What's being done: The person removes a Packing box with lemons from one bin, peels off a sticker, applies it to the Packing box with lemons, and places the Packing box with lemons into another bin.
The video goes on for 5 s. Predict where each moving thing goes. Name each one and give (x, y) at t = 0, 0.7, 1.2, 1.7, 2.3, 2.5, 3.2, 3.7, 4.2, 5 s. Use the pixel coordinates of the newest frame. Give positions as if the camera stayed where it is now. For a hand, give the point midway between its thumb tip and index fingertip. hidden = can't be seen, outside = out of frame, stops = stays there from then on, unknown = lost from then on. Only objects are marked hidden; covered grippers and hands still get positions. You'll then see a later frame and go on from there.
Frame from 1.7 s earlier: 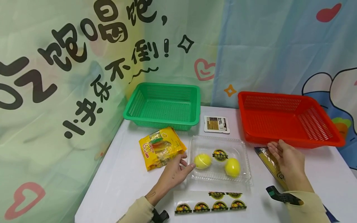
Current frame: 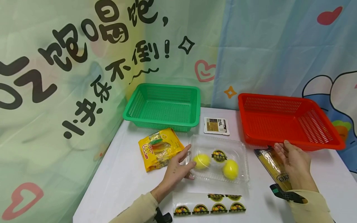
clear plastic box with two lemons: (217, 160) (222, 144) (230, 130) (235, 116) (248, 110) (252, 108) (272, 107) (282, 109) (283, 111) (283, 115)
left hand: (197, 152) (199, 138) (204, 125) (209, 113) (223, 104) (227, 103) (246, 101) (257, 103) (259, 106) (262, 109)

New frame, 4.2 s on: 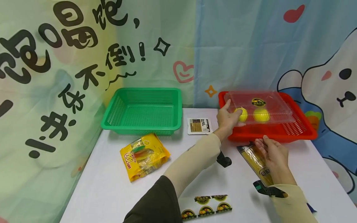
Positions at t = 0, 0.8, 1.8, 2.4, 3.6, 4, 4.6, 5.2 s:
clear plastic box with two lemons: (259, 108) (260, 111) (261, 114) (261, 115) (260, 116) stops
left hand: (238, 104) (241, 107) (244, 109) (244, 110) unknown

